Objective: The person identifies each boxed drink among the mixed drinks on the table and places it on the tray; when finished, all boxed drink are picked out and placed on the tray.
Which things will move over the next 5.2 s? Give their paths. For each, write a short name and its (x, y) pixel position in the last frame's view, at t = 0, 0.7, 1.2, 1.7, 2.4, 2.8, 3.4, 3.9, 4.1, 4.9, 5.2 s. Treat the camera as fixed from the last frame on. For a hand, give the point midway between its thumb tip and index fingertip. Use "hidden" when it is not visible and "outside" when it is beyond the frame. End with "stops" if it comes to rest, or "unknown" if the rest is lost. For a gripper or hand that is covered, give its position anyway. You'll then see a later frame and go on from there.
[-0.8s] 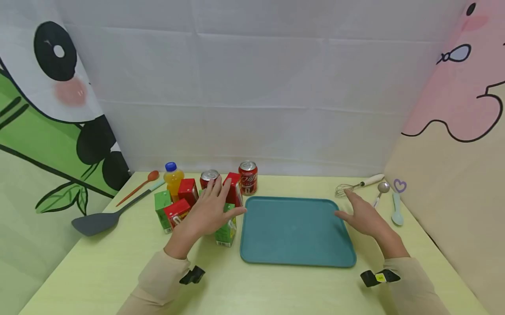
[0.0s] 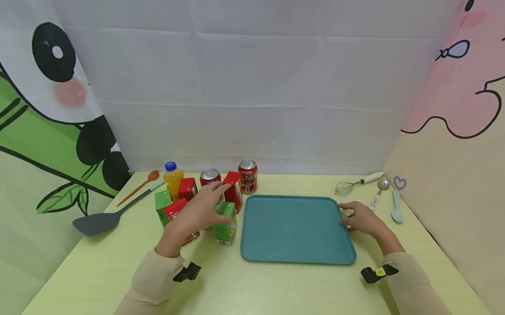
green drink carton: (226, 224) (227, 224) (226, 224) (226, 224) (230, 217) (243, 214) (261, 209) (261, 211) (262, 211) (281, 203) (294, 201)
left hand: (225, 203) (226, 214) (226, 215) (224, 217) (228, 207) (238, 199) (253, 194) (254, 198) (255, 199) (273, 190) (287, 188)
right hand: (331, 214) (332, 221) (333, 225) stops

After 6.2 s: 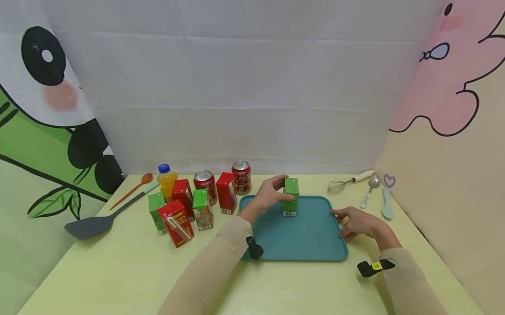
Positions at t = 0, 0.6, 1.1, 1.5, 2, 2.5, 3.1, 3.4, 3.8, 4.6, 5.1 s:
left hand: (284, 185) (291, 186) (291, 185) (291, 186) (291, 186) (291, 186) (286, 182) (273, 177) (246, 168) (224, 170) (224, 178)

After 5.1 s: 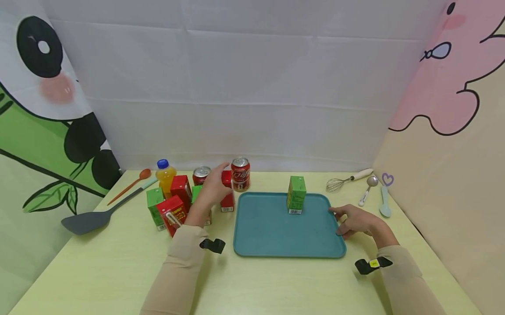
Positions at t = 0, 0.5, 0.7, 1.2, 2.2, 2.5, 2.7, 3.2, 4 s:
red drink carton: (227, 192) (231, 191) (234, 188) (245, 183) (283, 204) (290, 206) (294, 208) (301, 215) (301, 215)
left hand: (223, 175) (223, 180) (226, 179) (238, 172) (273, 191) (283, 195) (287, 197) (295, 203) (291, 211)

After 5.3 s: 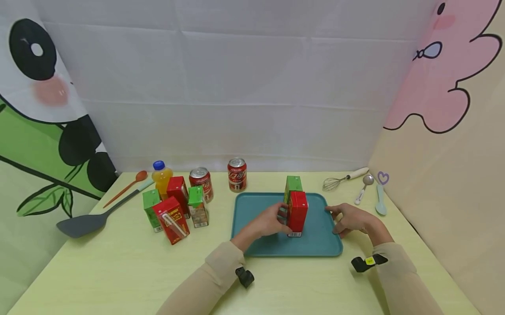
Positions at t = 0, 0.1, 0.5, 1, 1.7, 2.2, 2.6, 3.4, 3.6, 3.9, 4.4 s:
green-topped drink carton: (198, 207) (198, 207) (198, 207) (198, 207) (198, 217) (199, 217) (210, 211) (215, 209) stops
left hand: (284, 218) (282, 216) (264, 199) (217, 184) (205, 183) (207, 187) (213, 185) (217, 186) (218, 187) (218, 193) (214, 193)

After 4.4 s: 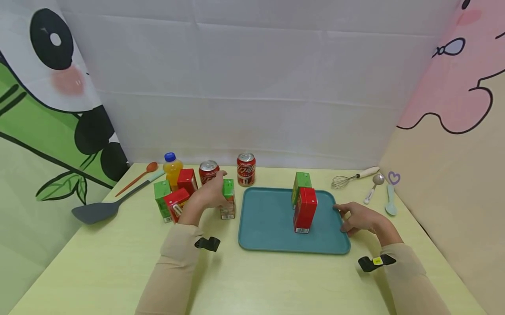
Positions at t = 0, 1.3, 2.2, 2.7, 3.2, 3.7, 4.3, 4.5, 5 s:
green-topped drink carton: (228, 199) (266, 198) (269, 203) (271, 201) (275, 198) (279, 196) (282, 192) stops
left hand: (223, 187) (260, 187) (259, 200) (261, 199) (264, 197) (268, 195) (271, 190) stops

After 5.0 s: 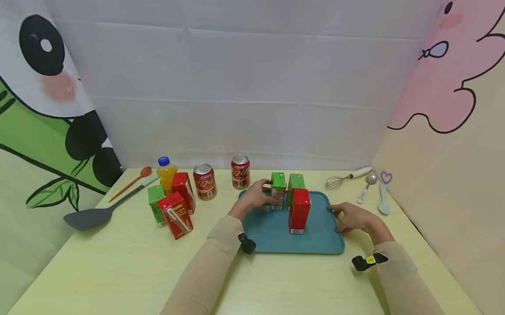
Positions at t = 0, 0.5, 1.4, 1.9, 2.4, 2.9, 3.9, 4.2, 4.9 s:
left hand: (268, 190) (268, 190) (269, 191) (268, 191) (268, 191) (268, 191) (239, 189) (221, 194) (176, 210)

